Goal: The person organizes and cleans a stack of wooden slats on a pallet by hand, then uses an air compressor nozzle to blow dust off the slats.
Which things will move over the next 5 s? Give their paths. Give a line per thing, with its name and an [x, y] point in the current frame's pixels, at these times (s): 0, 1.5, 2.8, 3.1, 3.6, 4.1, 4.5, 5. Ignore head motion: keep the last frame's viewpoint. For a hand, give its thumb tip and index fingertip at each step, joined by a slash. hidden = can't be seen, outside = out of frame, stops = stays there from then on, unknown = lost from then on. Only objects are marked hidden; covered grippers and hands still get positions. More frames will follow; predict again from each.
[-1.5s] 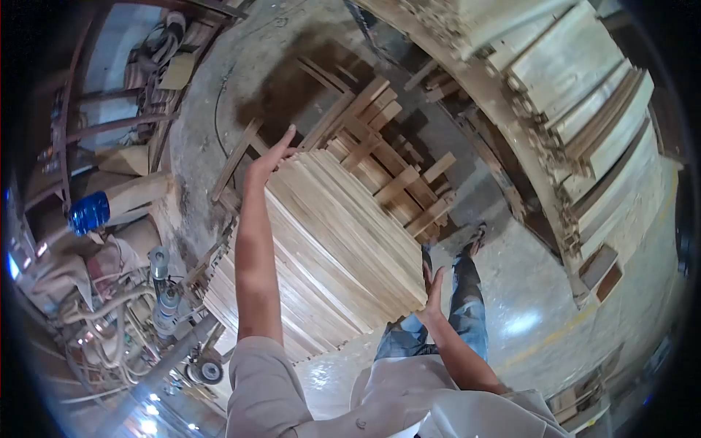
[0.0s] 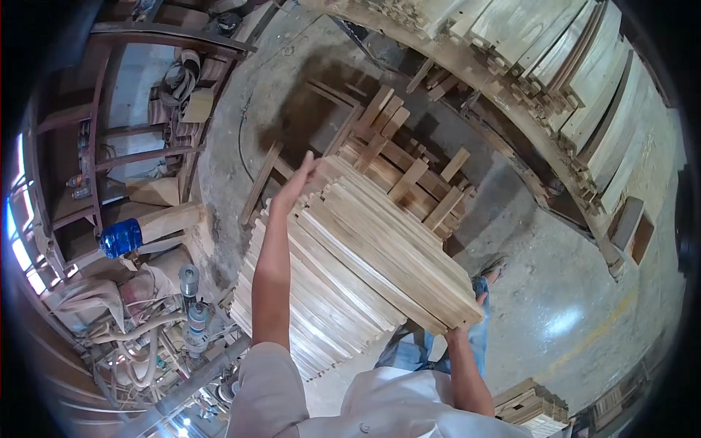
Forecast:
bundle of curved wooden slats: [389, 243] [394, 250] [431, 278] [433, 280] [443, 286] stops
left hand: [312, 154]/[320, 165] [329, 160]/[333, 172] [377, 207]/[369, 207] [383, 203]/[374, 207] [399, 212]/[386, 211] [401, 213]/[392, 212] [402, 211]/[394, 211] [391, 214]/[388, 213]
right hand: [487, 298]/[459, 283] [467, 291]/[460, 282] [503, 303]/[489, 298] [503, 303]/[492, 300] [512, 307]/[498, 303] [508, 309]/[496, 305] [508, 310]/[495, 305] [514, 307]/[502, 302]

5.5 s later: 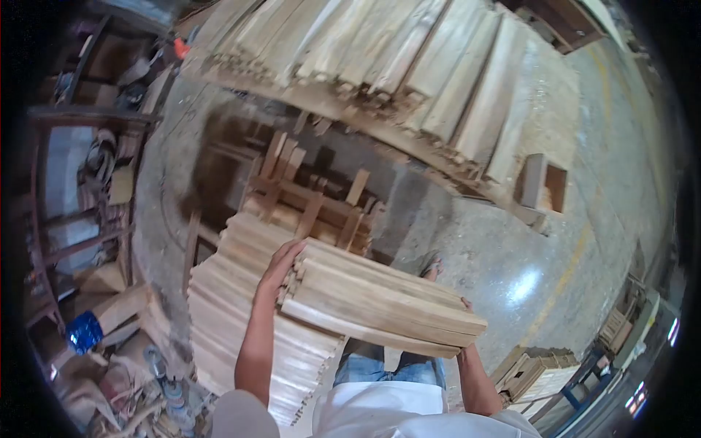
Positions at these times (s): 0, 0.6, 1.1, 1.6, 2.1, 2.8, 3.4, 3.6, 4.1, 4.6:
bundle of curved wooden slats: [378, 301] [455, 283] [498, 99] [477, 54] [463, 48] [463, 48] hidden hidden hidden hidden
bundle of curved wooden slats: hidden hidden hidden hidden hidden [268, 266] [291, 251] [289, 254] [293, 257] [303, 253]
right hand: [467, 299]/[451, 295] [561, 237]/[544, 241] [529, 8]/[521, 17] outside [485, 46]/[500, 24] [305, 320]/[295, 289] [364, 272]/[356, 281] [365, 268]/[346, 274] [370, 268]/[353, 273] [391, 258]/[373, 263]

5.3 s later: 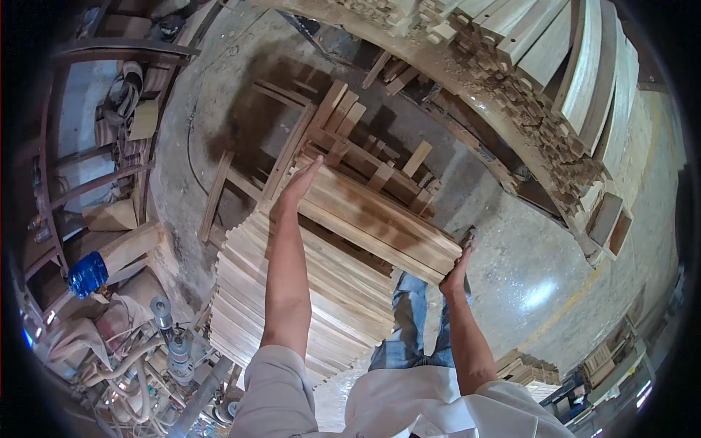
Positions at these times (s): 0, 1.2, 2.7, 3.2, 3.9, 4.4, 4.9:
bundle of curved wooden slats: [376, 221] [381, 218] hidden outside hidden hidden hidden
left hand: [322, 158]/[317, 161] [315, 162]/[307, 167] outside/[407, 11] outside [377, 303]/[342, 270] [280, 428]/[276, 391] unknown

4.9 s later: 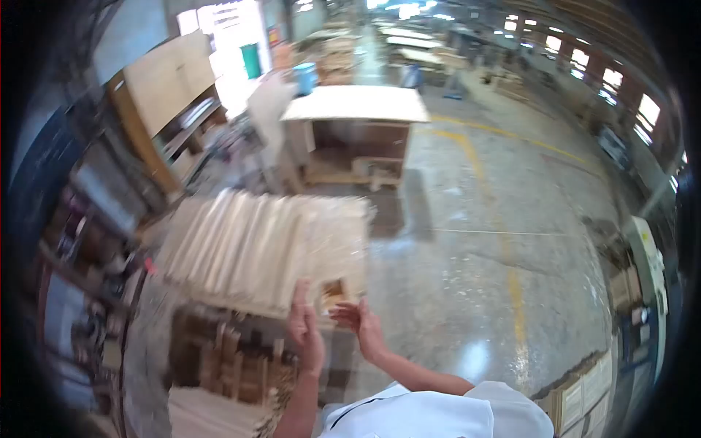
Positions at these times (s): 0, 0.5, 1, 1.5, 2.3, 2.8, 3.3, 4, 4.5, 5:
orange air blow gun: [151, 266] [151, 266] [151, 266] [151, 266] [151, 266] [152, 269] [156, 275] [181, 189] [199, 181] [199, 198]
left hand: [313, 308]/[302, 284] [474, 208]/[485, 206] [429, 105]/[440, 103] [350, 114]/[356, 110] [250, 171]/[244, 180] [209, 194]/[199, 204] [208, 201]/[198, 212] [215, 188]/[203, 195] [223, 187]/[212, 192] [218, 198]/[211, 204]
right hand: [365, 298]/[337, 303] [504, 157]/[484, 148] [422, 123]/[411, 124] [351, 103]/[344, 106] [209, 155]/[207, 158] [155, 249]/[145, 253] [151, 259]/[147, 260] [185, 177]/[182, 181] [203, 167]/[197, 170] [201, 172]/[195, 175]

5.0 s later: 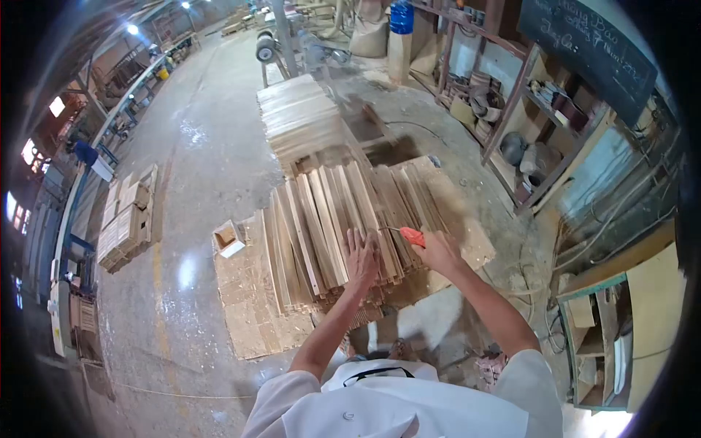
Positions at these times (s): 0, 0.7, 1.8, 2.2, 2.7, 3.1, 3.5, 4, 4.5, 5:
orange air blow gun: [412, 235] [339, 285] [360, 324] [449, 285] [390, 180] [397, 135] [401, 132] [453, 183] [438, 258] [294, 184]
left hand: [376, 250]/[369, 231] [294, 262]/[285, 253] [273, 279]/[263, 271] [290, 242]/[275, 231] [348, 216]/[329, 198] [346, 214]/[330, 196] unknown
right hand: [417, 248]/[427, 238] [346, 293]/[355, 282] [366, 330]/[372, 325] [446, 288]/[458, 287] [386, 178]/[404, 179] [395, 132]/[406, 129] [402, 132]/[417, 131] [451, 184]/[465, 183] [438, 259]/[455, 251] [288, 192]/[306, 182]

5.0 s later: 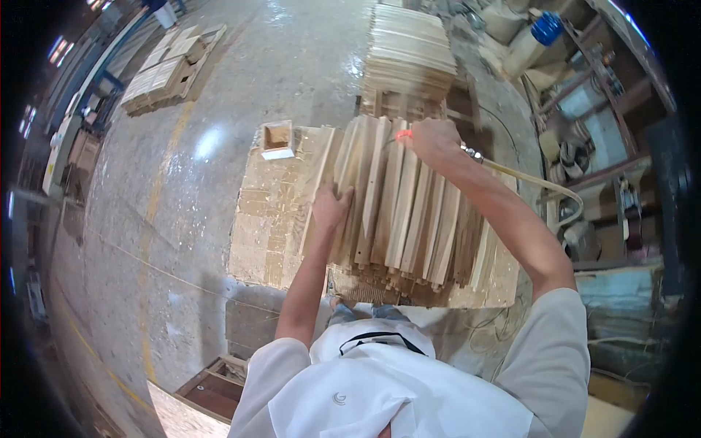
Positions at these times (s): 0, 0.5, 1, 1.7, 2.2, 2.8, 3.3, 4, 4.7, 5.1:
orange air blow gun: [405, 135] [324, 151] [284, 184] [335, 250] [255, 254] [384, 301] [520, 305] [520, 157] [476, 108] [520, 135]
left hand: [352, 189]/[331, 172] [308, 204]/[301, 193] [288, 228]/[288, 222] [255, 195]/[264, 201] [355, 230]/[358, 209] [289, 263]/[278, 249] [389, 207]/[379, 183] [461, 209]/[441, 180] stops
right hand: [397, 143]/[422, 143] [325, 154]/[333, 149] [287, 189]/[301, 182] [327, 263]/[367, 267] [258, 265]/[295, 250] [382, 309]/[402, 308] [519, 302]/[522, 315] [519, 156]/[527, 166] [478, 108]/[491, 118] [522, 135]/[533, 142]

